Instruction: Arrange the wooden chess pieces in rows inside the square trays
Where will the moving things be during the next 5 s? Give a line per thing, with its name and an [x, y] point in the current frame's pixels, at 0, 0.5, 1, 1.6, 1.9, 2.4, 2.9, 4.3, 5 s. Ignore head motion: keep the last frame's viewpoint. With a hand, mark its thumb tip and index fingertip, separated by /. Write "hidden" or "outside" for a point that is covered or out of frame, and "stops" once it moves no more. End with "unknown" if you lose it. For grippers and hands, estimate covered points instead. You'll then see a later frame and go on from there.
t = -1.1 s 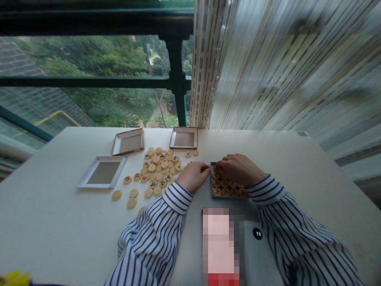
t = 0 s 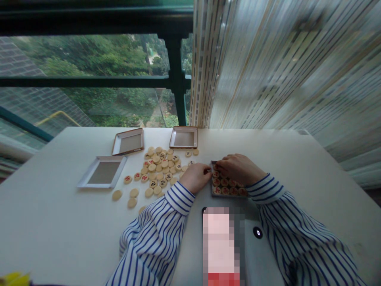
left hand: [213, 173]/[214, 175] [213, 173]/[214, 173] [212, 173]/[214, 173] [213, 173]/[214, 173] [212, 173]/[214, 173] [212, 172]/[213, 170] [214, 178]/[214, 176] [212, 194]/[214, 197] [201, 201]/[202, 198]
right hand: [220, 168]/[223, 169] [220, 170]/[219, 170] [220, 170]/[217, 169] [221, 171]/[218, 170] [221, 170]/[218, 170] [230, 162]/[229, 163] [247, 173]/[241, 171] [245, 183]/[238, 176] [249, 183]/[244, 180]

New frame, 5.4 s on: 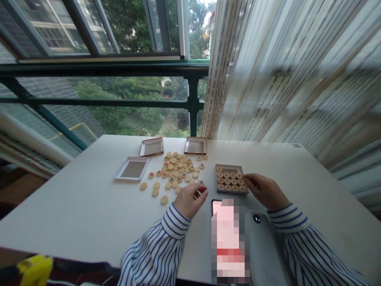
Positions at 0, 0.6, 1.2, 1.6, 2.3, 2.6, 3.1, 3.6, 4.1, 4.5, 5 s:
left hand: [207, 192]/[207, 190] [191, 180]/[191, 178] [165, 171]/[164, 169] [156, 165]/[155, 162] [163, 163]/[163, 160] [166, 164]/[167, 160] [167, 164]/[168, 161] [166, 163]/[166, 161] [164, 163]/[165, 161] stops
right hand: [246, 180]/[243, 178] [232, 175]/[228, 173] [221, 171]/[219, 170] [214, 170]/[211, 169] [194, 168]/[193, 168] [184, 165]/[184, 166] [173, 160]/[173, 162] [170, 161]/[170, 163] [169, 162]/[169, 164] [170, 161]/[170, 163] [171, 160]/[169, 161]

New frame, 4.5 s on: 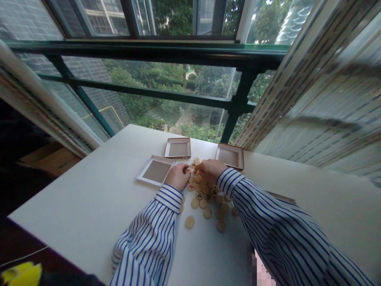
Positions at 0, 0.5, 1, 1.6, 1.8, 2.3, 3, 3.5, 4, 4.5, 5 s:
round wooden chess piece with red character: [188, 170] [187, 170] [188, 169] [193, 169] [196, 170] [213, 180] [236, 188] [253, 192] [267, 192] [275, 193] [280, 194]
left hand: [190, 171]/[190, 167] [189, 170]/[189, 166] [191, 168]/[189, 161] [196, 169]/[194, 162] [199, 171]/[197, 163] [217, 182]/[214, 172] [241, 191]/[238, 179] [257, 195]/[254, 182] [272, 196]/[268, 181] [279, 198]/[277, 182] [282, 201]/[283, 187]
right hand: [200, 171]/[197, 172] [201, 170]/[197, 169] [206, 168]/[201, 167] [217, 168]/[210, 166] [223, 170]/[215, 168] [244, 181]/[233, 177] [271, 191]/[258, 186] [281, 196]/[269, 192] [292, 195]/[281, 194] [288, 194]/[280, 192] [288, 196]/[280, 195]

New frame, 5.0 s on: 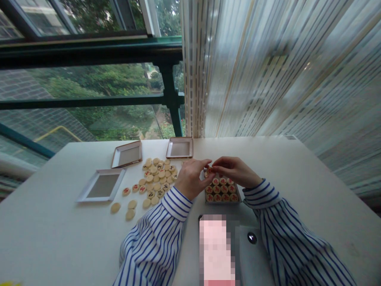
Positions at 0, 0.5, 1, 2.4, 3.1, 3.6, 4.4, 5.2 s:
left hand: [213, 174]/[212, 162] [212, 172]/[209, 164] [212, 171]/[209, 168] [206, 168]/[207, 167] [205, 175]/[207, 171] stops
right hand: [213, 169]/[212, 170] [213, 168]/[211, 168] [213, 170]/[209, 170] [214, 174]/[210, 169] [218, 174]/[216, 171] [217, 174]/[217, 172] [215, 174]/[218, 174] [215, 174]/[219, 175]

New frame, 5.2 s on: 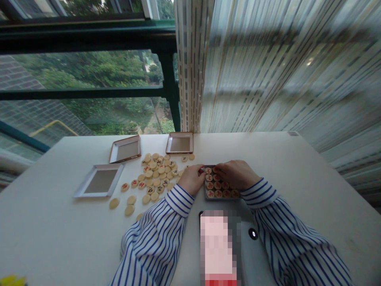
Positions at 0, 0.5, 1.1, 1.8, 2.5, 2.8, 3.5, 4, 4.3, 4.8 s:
right hand: [216, 170]/[220, 171] [218, 171]/[221, 172] [221, 173]/[220, 174] [220, 172]/[220, 174] [219, 172]/[220, 174] [221, 172]/[221, 174] [222, 171]/[221, 170] [231, 166]/[227, 166] [232, 166]/[229, 168] [233, 167]/[229, 169]

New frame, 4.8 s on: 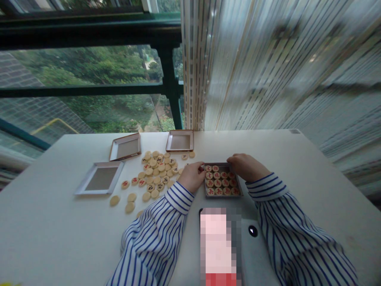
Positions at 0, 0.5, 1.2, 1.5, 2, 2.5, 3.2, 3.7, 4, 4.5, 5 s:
left hand: [206, 171]/[207, 165] [205, 171]/[206, 165] [205, 171]/[207, 165] [205, 171]/[208, 166] [205, 170]/[206, 163] [201, 164]/[202, 159] [180, 157]/[180, 152] [150, 164]/[153, 159] [145, 168]/[147, 163] stops
right hand: [233, 165]/[230, 167] [234, 165]/[231, 167] [234, 165]/[230, 167] [233, 165]/[230, 167] [232, 164]/[229, 165] [228, 161]/[225, 160] [222, 162]/[220, 161] [204, 166]/[202, 165] [187, 171]/[186, 169] [166, 170]/[164, 165] [164, 170]/[163, 168]

